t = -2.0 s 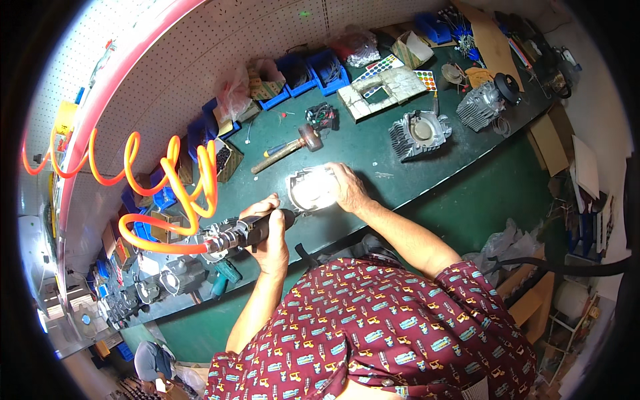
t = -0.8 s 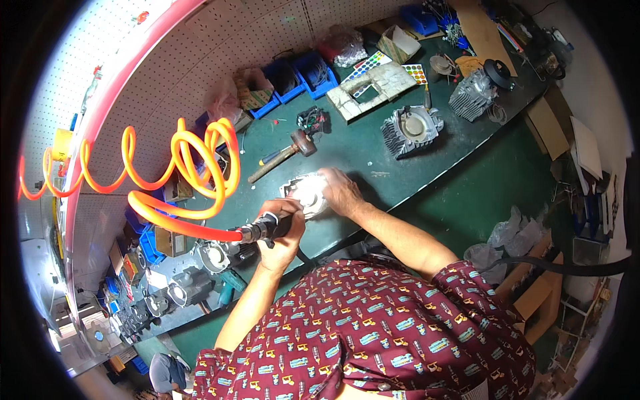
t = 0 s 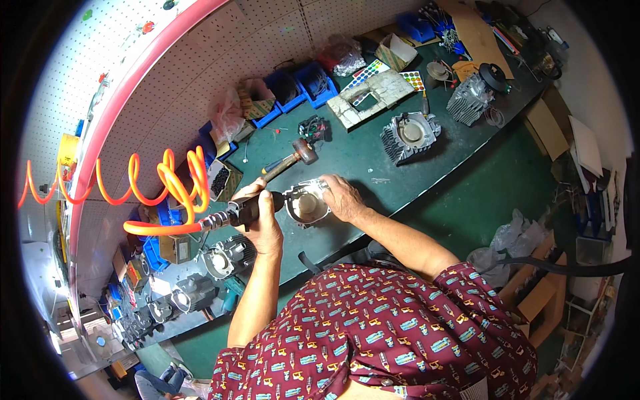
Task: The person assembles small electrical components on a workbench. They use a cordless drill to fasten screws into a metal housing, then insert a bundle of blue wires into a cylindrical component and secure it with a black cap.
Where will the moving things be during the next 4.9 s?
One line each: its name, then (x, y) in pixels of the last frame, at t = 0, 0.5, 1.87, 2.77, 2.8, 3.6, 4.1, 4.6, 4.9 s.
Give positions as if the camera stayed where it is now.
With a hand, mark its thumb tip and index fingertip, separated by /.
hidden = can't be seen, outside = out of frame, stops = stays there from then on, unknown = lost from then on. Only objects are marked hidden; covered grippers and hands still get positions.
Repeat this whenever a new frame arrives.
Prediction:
pneumatic screwdriver with orange hose: (246, 210) (243, 209) (263, 173) (278, 174) (290, 169) (376, 126) (392, 112) stops
left hand: (265, 193)/(253, 187) (262, 193)/(250, 187) (289, 168)/(282, 164) (289, 153)/(274, 144) (300, 148)/(286, 139) (389, 114)/(381, 108) (412, 111)/(408, 99) (413, 110)/(408, 97) (413, 111)/(407, 106)
right hand: (325, 190)/(324, 179) (324, 190)/(324, 179) (315, 193)/(321, 180) (355, 173)/(353, 160) (368, 165)/(367, 157) (417, 130)/(412, 119) stops

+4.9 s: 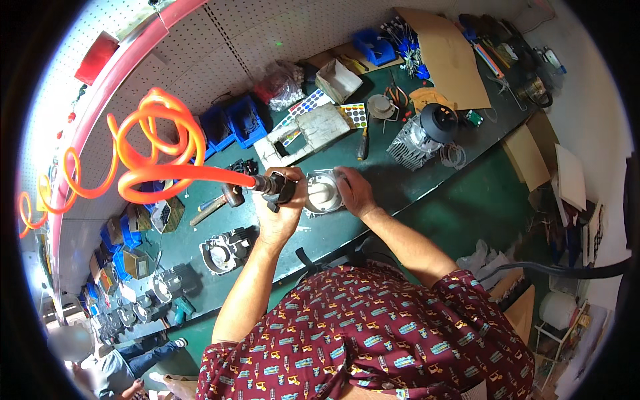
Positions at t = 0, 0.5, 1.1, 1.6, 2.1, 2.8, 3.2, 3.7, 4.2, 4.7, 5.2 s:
pneumatic screwdriver with orange hose: (277, 187) (266, 209) (286, 215) (309, 202) (325, 196) (275, 198) (267, 192) (280, 179) (299, 165) (294, 160) (280, 177)
left hand: (303, 183)/(295, 178) (295, 192)/(280, 182) (315, 196)/(299, 190) (337, 191)/(327, 178) (350, 192)/(347, 181) (301, 182)/(291, 173) (293, 176)/(281, 168) (309, 169)/(303, 160) (328, 165)/(324, 149) (323, 157)/(315, 150) (307, 165)/(300, 149)

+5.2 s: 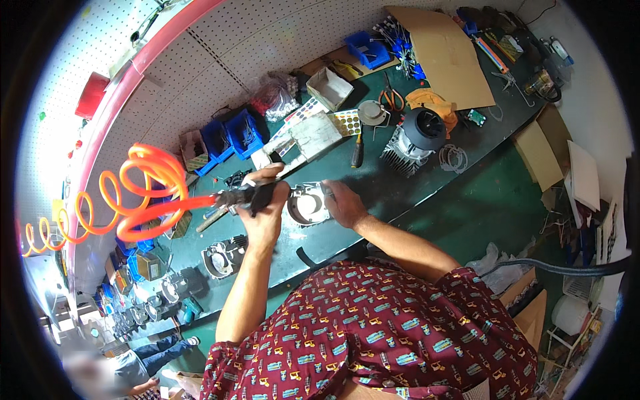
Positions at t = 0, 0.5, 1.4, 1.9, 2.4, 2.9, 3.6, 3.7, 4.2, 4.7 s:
pneumatic screwdriver with orange hose: (257, 196) (249, 237) (246, 242) (266, 238) (270, 237) (209, 226) (236, 207) (243, 204) stops
left hand: (282, 183)/(275, 169) (273, 224)/(260, 216) (270, 229)/(258, 221) (300, 228)/(293, 217) (301, 223)/(290, 221) (233, 203)/(223, 197) (228, 195)/(231, 192) (234, 194)/(238, 188) (258, 202)/(257, 204) (284, 206)/(281, 203)
right hand: (326, 197)/(327, 181) (329, 196)/(328, 182) (329, 196)/(329, 182) (330, 197)/(328, 182) (325, 197)/(325, 182) (325, 196)/(327, 180) (428, 131)/(447, 109) (430, 125)/(453, 102) (429, 124)/(420, 103) (444, 194)/(445, 205)

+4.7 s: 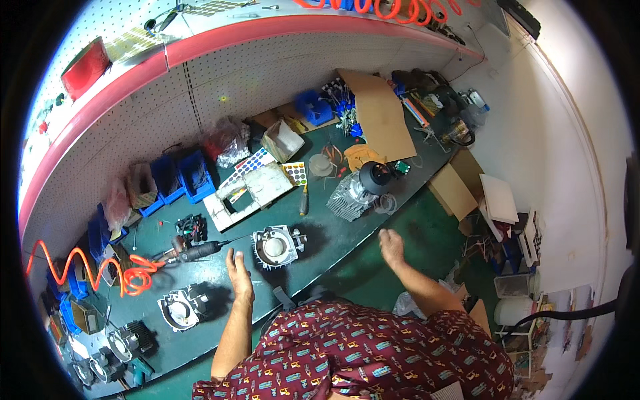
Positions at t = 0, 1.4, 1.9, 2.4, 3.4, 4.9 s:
finned metal housing: (275, 246) (264, 262) (267, 257) stops
left hand: (238, 253)/(231, 251) (242, 274)/(244, 274) (241, 279)/(228, 276) (290, 338)/(284, 338) (268, 352)/(267, 351) (295, 326)/(296, 328)
right hand: (383, 231)/(384, 240) (373, 254)/(376, 252) (355, 257)/(354, 259) (360, 259)/(367, 260) (350, 274)/(352, 276) (339, 130)/(339, 124)

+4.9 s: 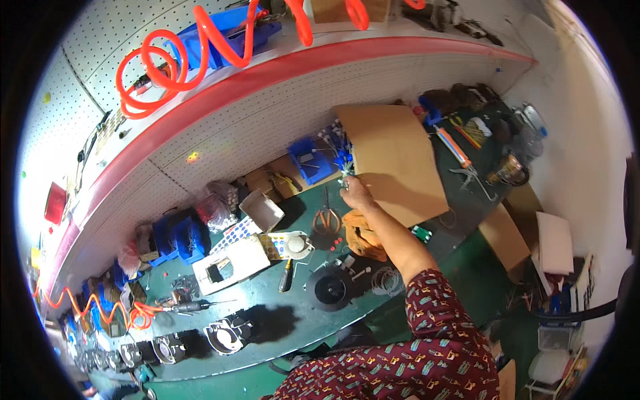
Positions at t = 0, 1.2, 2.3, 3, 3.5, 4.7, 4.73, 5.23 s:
bundle of wires with blue plugs: (345, 166) (401, 214) (390, 240) (317, 326) (319, 336) (368, 268) (369, 263) (404, 251)
orange-handled scissors: (327, 216) (327, 216) (312, 286) (315, 333) (321, 336) (341, 293) (333, 289) (312, 217)
left hand: (276, 379)/(276, 380) (318, 229)/(315, 223) (323, 290)/(322, 283) (314, 342)/(305, 323) (320, 348)/(313, 332) (339, 312)/(325, 301) (336, 308)/(325, 299) (316, 229)/(301, 231)
right hand: (343, 188)/(346, 179) (406, 237)/(401, 226) (386, 286)/(380, 266) (328, 372)/(318, 353) (324, 378)/(327, 370) (381, 310)/(373, 299) (383, 304)/(375, 291) (411, 292)/(408, 280)

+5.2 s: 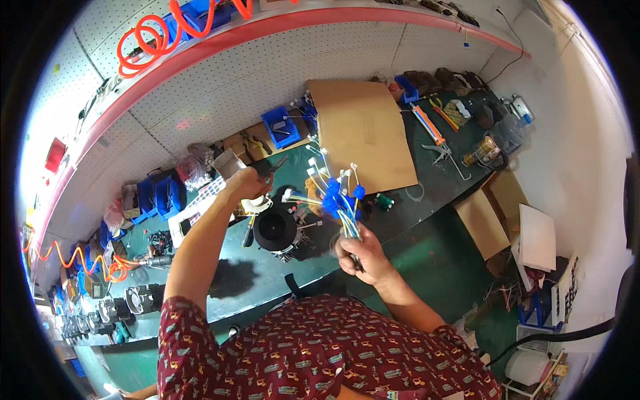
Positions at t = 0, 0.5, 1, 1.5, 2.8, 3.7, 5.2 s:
finned assembly with black cap: (278, 231) (278, 231) (278, 231) (278, 231) (278, 231) (278, 231) (293, 227)
bundle of wires with blue plugs: (339, 202) (367, 203) (286, 199) (256, 218) (324, 235) (368, 206) (332, 211)
orange-handled scissors: (268, 174) (290, 167) stops
single wire with blue plug: hidden hidden hidden hidden (270, 236) (254, 242) (261, 254)
left hand: (271, 186)/(259, 188) (281, 166)/(276, 157) (302, 211)/(310, 198) (272, 217)/(275, 211) (289, 238)/(298, 229) (257, 246)/(256, 240) (265, 240)/(270, 236)
right hand: (344, 244)/(344, 233) (352, 248)/(353, 235) (301, 244)/(302, 226) (325, 225)/(319, 226) (309, 255)/(310, 240) (347, 215)/(349, 209) (320, 221)/(317, 215)

